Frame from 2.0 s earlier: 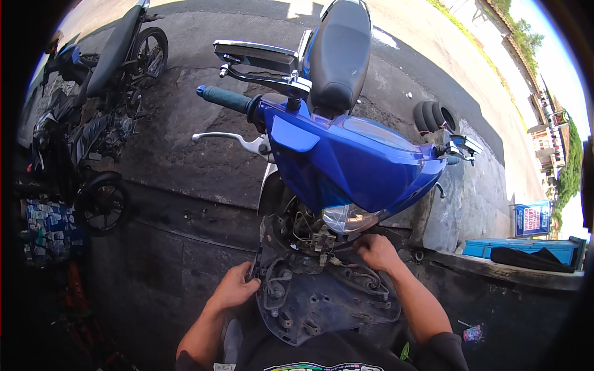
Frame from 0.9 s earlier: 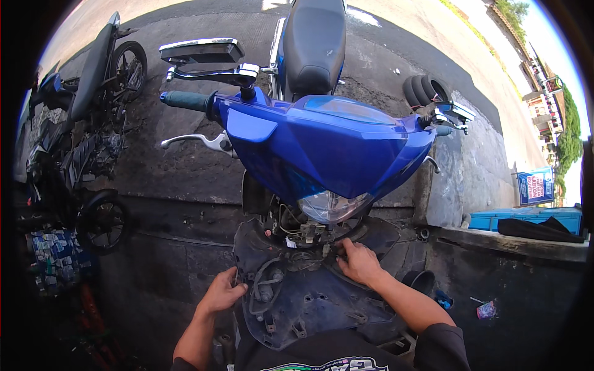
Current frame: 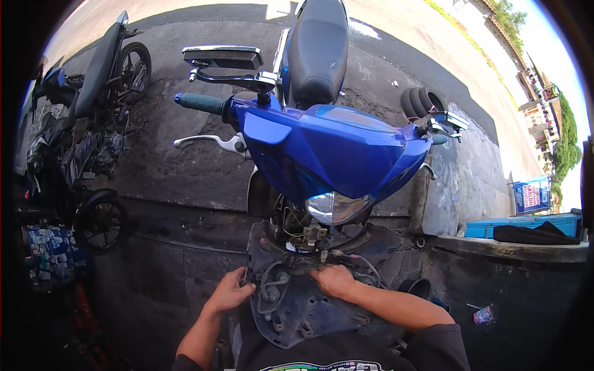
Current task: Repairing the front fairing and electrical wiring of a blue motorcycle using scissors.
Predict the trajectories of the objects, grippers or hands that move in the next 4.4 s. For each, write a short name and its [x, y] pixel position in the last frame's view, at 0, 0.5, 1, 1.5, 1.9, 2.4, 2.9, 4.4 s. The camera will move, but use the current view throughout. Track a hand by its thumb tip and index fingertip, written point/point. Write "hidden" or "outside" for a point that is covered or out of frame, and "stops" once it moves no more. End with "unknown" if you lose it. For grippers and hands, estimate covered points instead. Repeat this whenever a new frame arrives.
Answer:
small metal scissors: [245, 275] [242, 274] [234, 257] [218, 244] [300, 260] [288, 255] [200, 274] hidden
sleeved wire harness with connector: [330, 256] [331, 251] [328, 251] [317, 249] [321, 248] [323, 248] [329, 246] [330, 248]
left hand: [253, 287]/[254, 277] [252, 283]/[254, 274] [244, 265]/[248, 256] [225, 251]/[224, 251] [305, 264]/[307, 269] [295, 259]/[298, 263] [201, 266]/[206, 269] [191, 362]/[187, 359]
right hand: [318, 280]/[312, 273] [333, 263]/[334, 259] [330, 253]/[327, 246] [339, 257]/[321, 245] [332, 265]/[317, 254] [330, 261]/[318, 253] [334, 260]/[326, 254] [340, 253]/[332, 247]

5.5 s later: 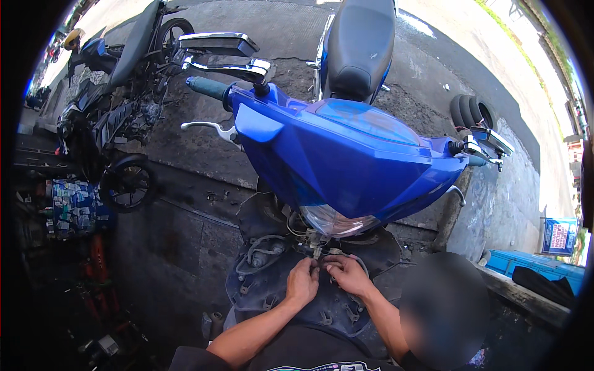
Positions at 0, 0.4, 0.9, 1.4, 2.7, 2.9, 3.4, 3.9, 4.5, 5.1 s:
sleeved wire harness with connector: [327, 255] [335, 251] [329, 254] [331, 259] [328, 260] [329, 259] [329, 261] [337, 258] stops
left hand: [316, 268]/[315, 263] [321, 268]/[320, 264] [322, 265]/[322, 262] [326, 266]/[329, 266] [331, 271]/[333, 270] [331, 269]/[334, 269] [331, 267]/[335, 268] stops
right hand: [329, 271]/[324, 259] [332, 258]/[335, 259] [330, 258]/[332, 256] [331, 246]/[332, 248] [320, 246]/[323, 248] [323, 246]/[325, 249] [331, 259]/[335, 257] [344, 259]/[343, 259] [340, 270]/[343, 265] [339, 271]/[342, 267]

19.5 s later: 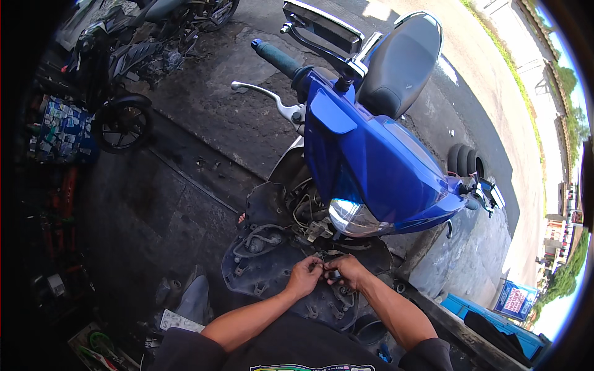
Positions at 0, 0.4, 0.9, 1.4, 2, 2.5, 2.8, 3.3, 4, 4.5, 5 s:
roll of black electrical tape: [335, 275] hidden hidden hidden [342, 270] [339, 276] [340, 279] [333, 276] [336, 275] [337, 278] [338, 291]
left hand: [321, 264]/[322, 264] [320, 263]/[323, 263] [318, 265]/[321, 264] [317, 267]/[321, 265] [316, 267]/[314, 254] [329, 275]/[337, 265] [329, 274]/[342, 267] [323, 269]/[334, 269] [331, 282]/[337, 260] [336, 295]/[337, 281] [332, 306]/[340, 293]
right hand: [328, 266]/[325, 271] [330, 268]/[330, 264] [329, 266]/[329, 262] [326, 266]/[328, 263] [347, 256]/[339, 251] [335, 289]/[351, 256] [321, 291]/[344, 262] [343, 281]/[336, 264] [355, 268]/[343, 265] [353, 292]/[367, 286] [351, 304]/[364, 300]

